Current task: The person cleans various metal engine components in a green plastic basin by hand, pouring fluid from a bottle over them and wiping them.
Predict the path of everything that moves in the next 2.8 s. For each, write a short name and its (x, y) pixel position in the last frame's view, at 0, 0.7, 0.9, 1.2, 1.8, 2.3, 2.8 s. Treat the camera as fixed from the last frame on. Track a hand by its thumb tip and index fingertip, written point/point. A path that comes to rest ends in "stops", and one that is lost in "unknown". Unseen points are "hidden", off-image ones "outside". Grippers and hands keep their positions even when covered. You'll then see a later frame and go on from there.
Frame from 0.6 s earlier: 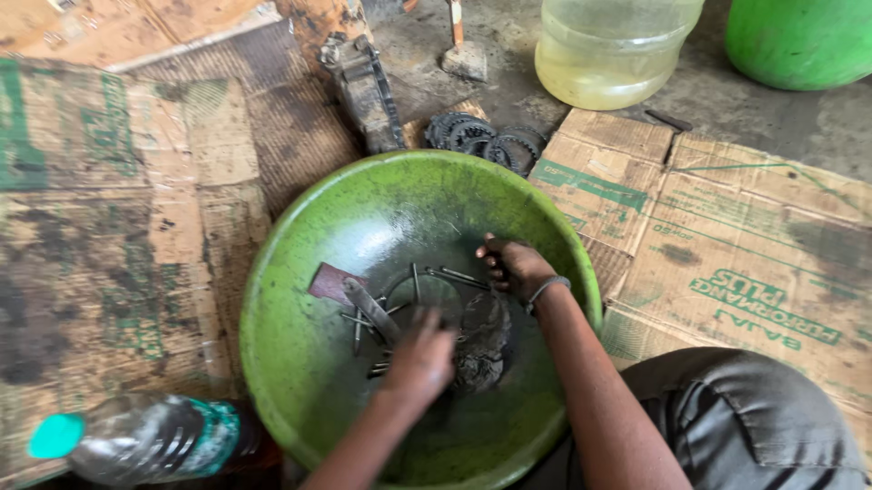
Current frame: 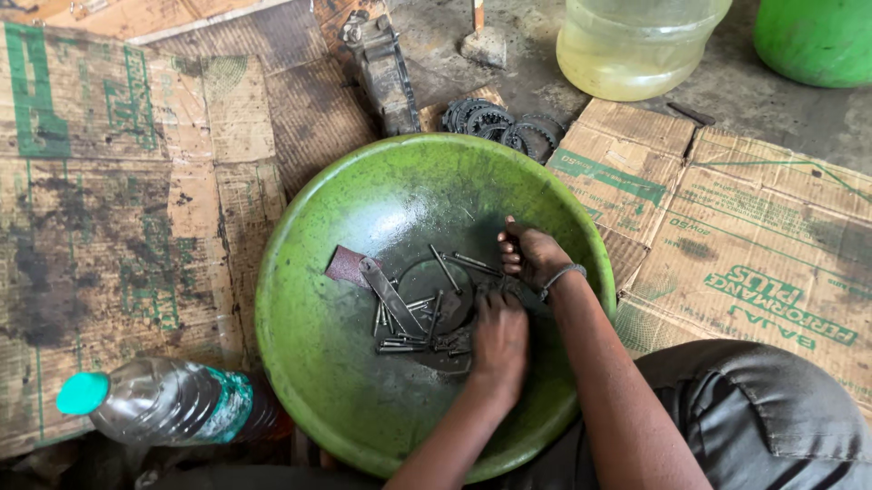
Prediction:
clear plastic bottle with teal cap: (177, 404) (177, 404) (177, 404) (177, 404) (177, 404) (74, 407) (300, 208)
small grey rag: (501, 290) (458, 230) (457, 226) (433, 222) (464, 318) stops
handful of small metal nuts: (515, 250) (470, 287) (456, 282) (462, 276) (478, 282) (466, 274) (457, 284)
left hand: (504, 311)/(504, 303) (456, 240)/(465, 226) (461, 242)/(470, 228) (438, 246)/(425, 227) (291, 222)/(272, 195) (121, 199)/(106, 192) (298, 210)/(313, 205)
right hand: (507, 221)/(504, 240) (452, 267)/(453, 273) (454, 266)/(446, 275) (457, 260)/(447, 265) (473, 253)/(466, 268) (459, 255)/(449, 264) (454, 265)/(440, 271)

